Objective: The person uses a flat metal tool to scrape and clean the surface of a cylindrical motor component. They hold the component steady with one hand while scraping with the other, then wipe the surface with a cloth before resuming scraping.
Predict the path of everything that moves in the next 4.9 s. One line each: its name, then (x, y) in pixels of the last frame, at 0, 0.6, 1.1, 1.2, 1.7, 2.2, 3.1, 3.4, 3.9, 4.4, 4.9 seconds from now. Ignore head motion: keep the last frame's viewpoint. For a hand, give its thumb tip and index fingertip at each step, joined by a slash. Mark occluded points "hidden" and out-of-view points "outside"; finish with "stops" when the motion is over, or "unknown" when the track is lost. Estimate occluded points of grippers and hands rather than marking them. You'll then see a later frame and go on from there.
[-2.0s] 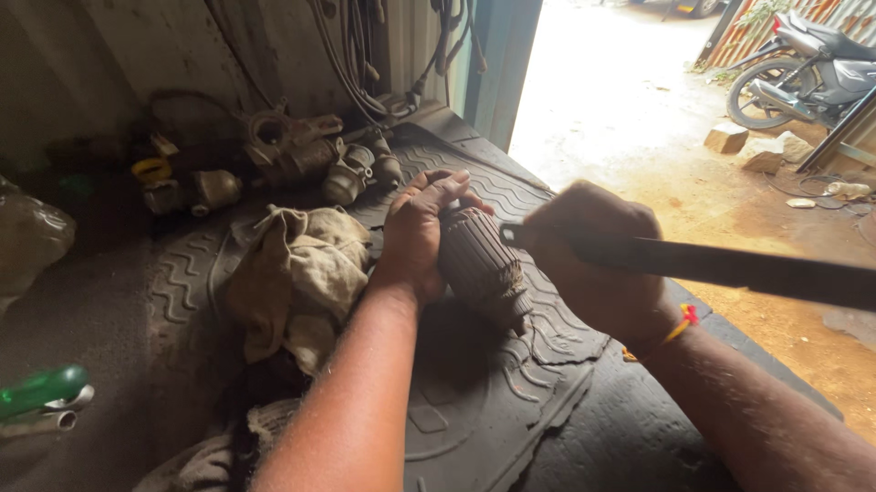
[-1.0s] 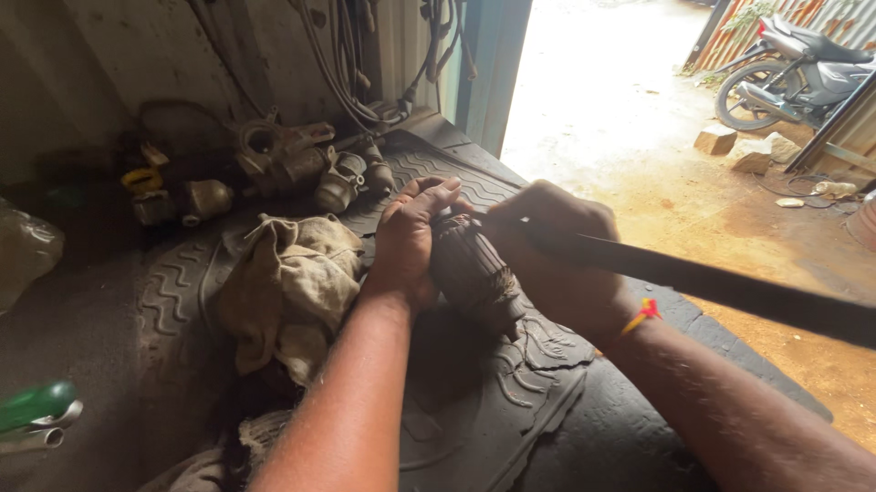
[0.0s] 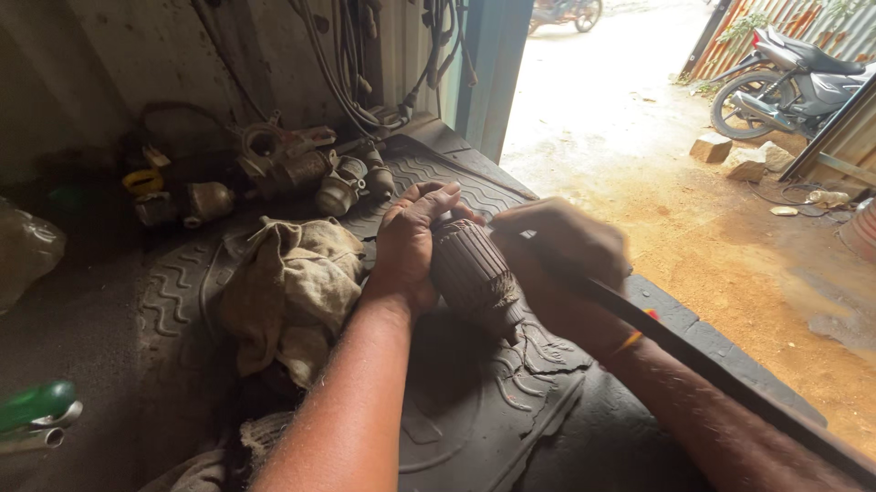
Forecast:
long flat metal blade: (684, 353) (679, 328) (684, 323) (684, 333) (682, 335) (682, 329) (685, 282) (680, 274) (679, 266) (694, 257) (686, 280)
right hand: (499, 236)/(504, 227) (491, 247)/(498, 237) (498, 243)/(502, 236) (492, 245)/(496, 237) (492, 243)/(496, 234) (494, 242)/(502, 233) (514, 228)/(518, 236) (503, 229)/(509, 240) (492, 238)/(509, 248) (530, 233)/(532, 252) (516, 235)/(520, 247)

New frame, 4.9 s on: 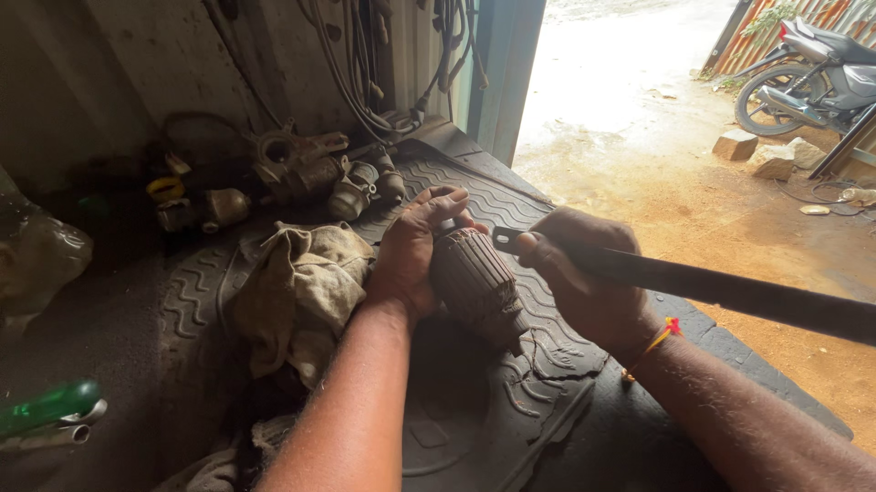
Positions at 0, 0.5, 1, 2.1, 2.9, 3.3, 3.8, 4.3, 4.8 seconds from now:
long flat metal blade: (698, 284) (685, 282) (702, 269) (712, 254) (692, 282) (697, 261) (697, 261) (715, 265) (720, 281)
right hand: (524, 239)/(529, 250) (505, 236)/(518, 247) (515, 260)/(532, 274) (549, 245)/(549, 266) (503, 232)/(516, 246) (516, 238)/(521, 258) (516, 239)/(524, 263) (546, 246)/(550, 267) (549, 240)/(548, 257)

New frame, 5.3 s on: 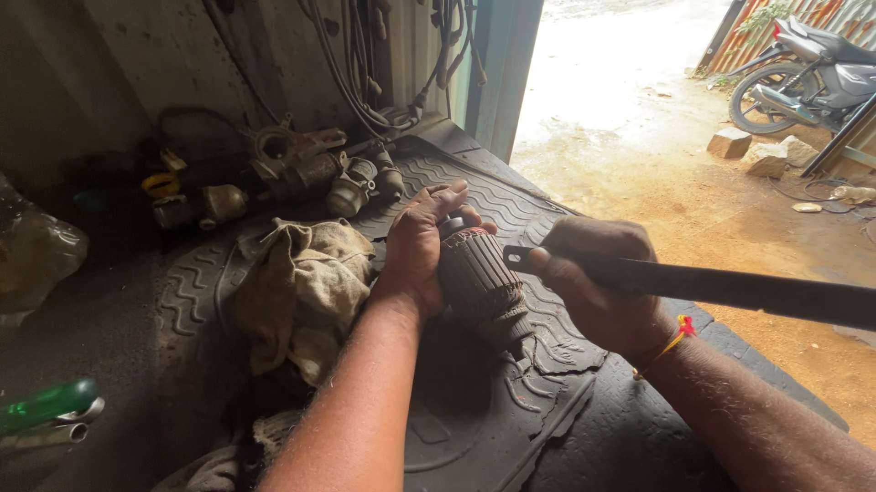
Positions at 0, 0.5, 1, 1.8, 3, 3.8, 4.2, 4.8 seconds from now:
long flat metal blade: (709, 284) (701, 288) (710, 267) (714, 260) (704, 280) (728, 223) (711, 214) (543, 210)
right hand: (536, 254)/(549, 272) (522, 248)/(547, 270) (524, 255)/(548, 275) (522, 258)/(545, 281) (514, 240)/(538, 258) (573, 223)/(560, 252) (547, 243)/(540, 261) (568, 275)/(596, 289)

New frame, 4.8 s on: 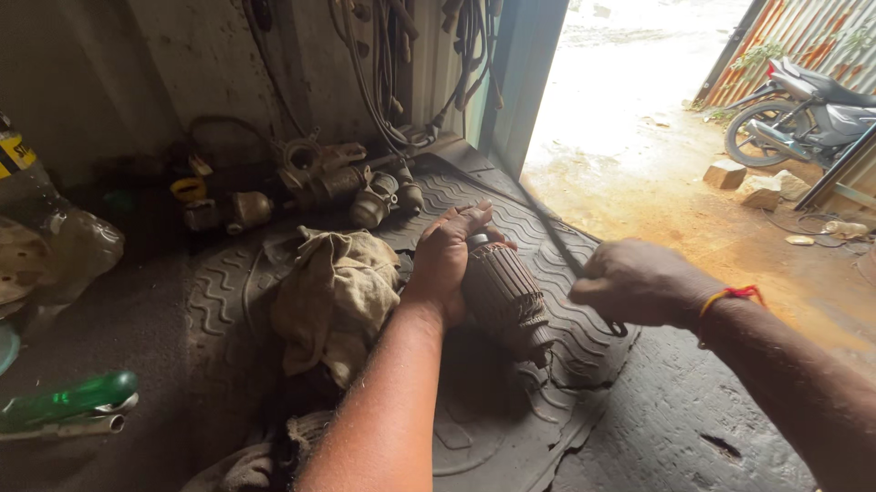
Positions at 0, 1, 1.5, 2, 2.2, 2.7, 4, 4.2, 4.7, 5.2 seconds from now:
long flat metal blade: (550, 230) (512, 232) (512, 232) (512, 232) (512, 232) hidden hidden hidden hidden hidden
dirty beige cloth: (334, 301) (250, 271) (644, 212) (494, 269) (561, 258) (502, 266) (575, 263) (481, 290) (567, 264) (572, 280)
left hand: (483, 207)/(487, 212) (455, 210)/(466, 221) (472, 201)/(478, 211) (456, 196)/(476, 221) (458, 197)/(478, 216) (451, 187)/(476, 212) (451, 179)/(477, 210) (449, 170)/(471, 214) (453, 182)/(476, 210) (458, 186)/(475, 209)
right hand: (574, 294)/(600, 309) (270, 245)/(263, 211) (842, 20)/outside (500, 280)/(490, 277) (567, 234)/(550, 229) (533, 263)/(513, 255) (644, 240)/(588, 258) (476, 261)/(474, 251) (593, 236)/(556, 211) (603, 235)/(566, 234)

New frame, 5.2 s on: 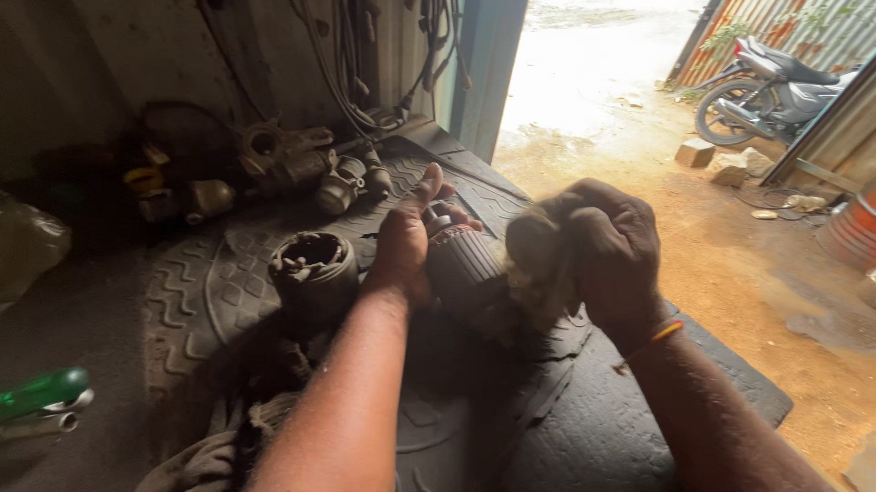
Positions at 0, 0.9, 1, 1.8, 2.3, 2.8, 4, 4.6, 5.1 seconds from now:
ribbed cylindrical motor armature: (467, 275) (451, 229) (467, 252) (468, 264) (469, 271) (467, 276) (463, 278) (440, 215) (459, 275)
dirty beige cloth: (543, 260) (467, 264) (516, 273) (470, 257) (524, 233) (559, 262) (500, 257) (450, 266) (543, 281)
left hand: (430, 170)/(448, 192) (430, 163)/(458, 190) (429, 167)/(458, 192) (412, 158)/(466, 187) (410, 155)/(461, 184) (416, 158)/(456, 187) (420, 158)/(454, 185) (415, 160)/(452, 185) (424, 163)/(457, 188)
right hand: (572, 214)/(537, 215) (496, 279)/(478, 275) (520, 268)/(503, 268) (480, 263)/(455, 256) (562, 215)/(528, 187) (603, 221)/(569, 240) (514, 262)/(501, 265) (485, 279)/(466, 235) (562, 221)/(528, 219)

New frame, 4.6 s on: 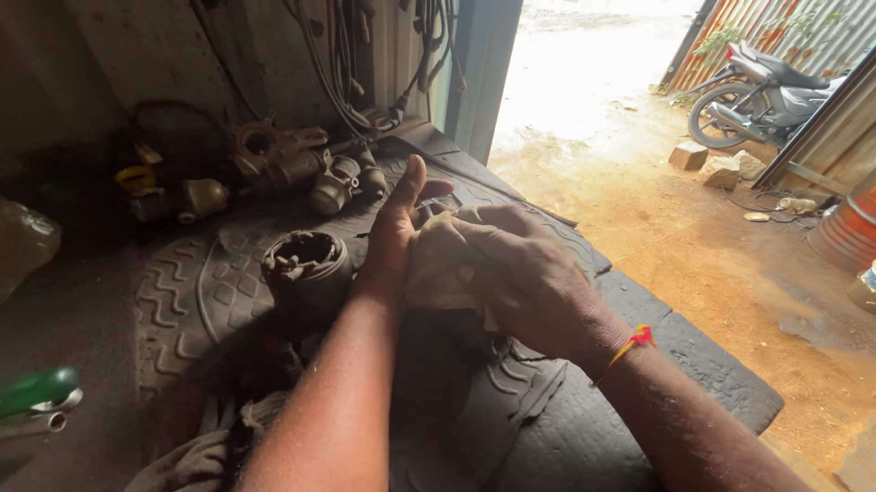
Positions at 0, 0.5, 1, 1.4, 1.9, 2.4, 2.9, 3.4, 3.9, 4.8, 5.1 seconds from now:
ribbed cylindrical motor armature: (435, 216) (455, 276) (451, 244) (460, 276) (455, 283) (458, 281) (459, 285) (448, 288) stops
long flat metal blade: (483, 218) (483, 218) (483, 218) (483, 218) (483, 218) (517, 254) (640, 131) (681, 175) (672, 190) (670, 173) (668, 188)
dirty beige cloth: (445, 267) (538, 281) (476, 329) (421, 414) (447, 422) stops
right hand: (480, 280)/(462, 235) (556, 221)/(523, 220) (479, 296)/(470, 277) (442, 443)/(414, 400) (516, 278)/(544, 272) (536, 287)/(556, 280) (559, 171)/(560, 162) (552, 196)/(545, 179) (524, 198)/(516, 192) (543, 201)/(528, 200) (534, 198)/(525, 197)

